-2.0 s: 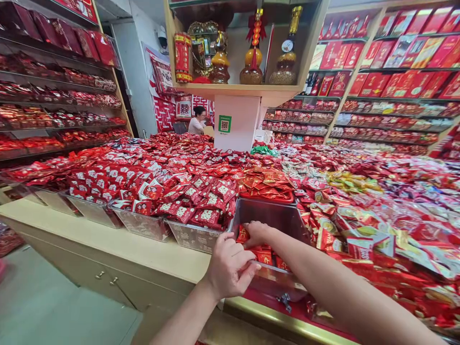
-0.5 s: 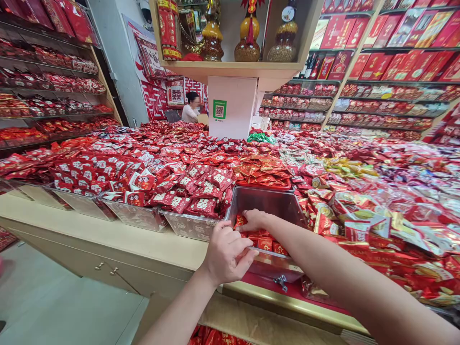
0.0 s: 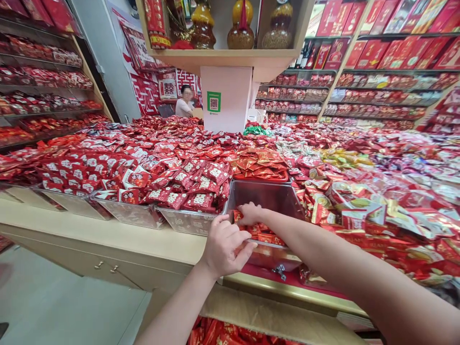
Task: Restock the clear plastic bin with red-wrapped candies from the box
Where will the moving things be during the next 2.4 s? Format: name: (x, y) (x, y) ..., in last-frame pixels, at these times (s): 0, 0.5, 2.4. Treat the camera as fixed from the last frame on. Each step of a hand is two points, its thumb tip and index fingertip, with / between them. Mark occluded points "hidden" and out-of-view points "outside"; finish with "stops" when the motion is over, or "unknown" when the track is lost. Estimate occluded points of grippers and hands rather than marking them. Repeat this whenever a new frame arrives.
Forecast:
right hand: (236, 228)/(238, 214) (236, 213)/(239, 203) (263, 215)/(257, 212)

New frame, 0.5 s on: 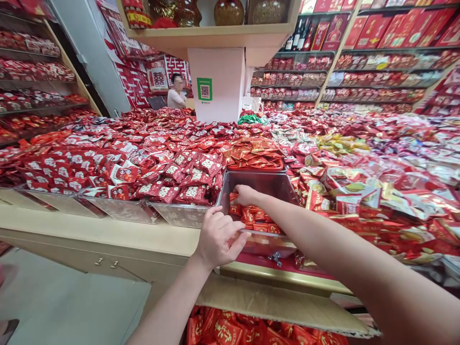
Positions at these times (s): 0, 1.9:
right hand: (231, 205)/(234, 195) (258, 205)/(252, 203)

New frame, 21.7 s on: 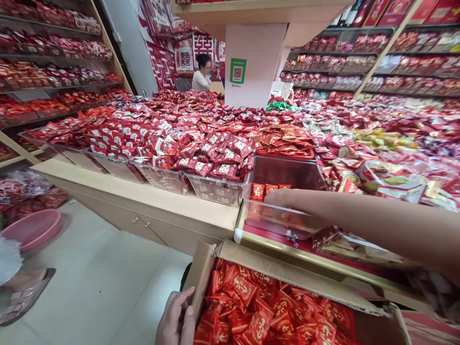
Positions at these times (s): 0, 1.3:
right hand: (273, 215)/(272, 211) (260, 200)/(257, 198)

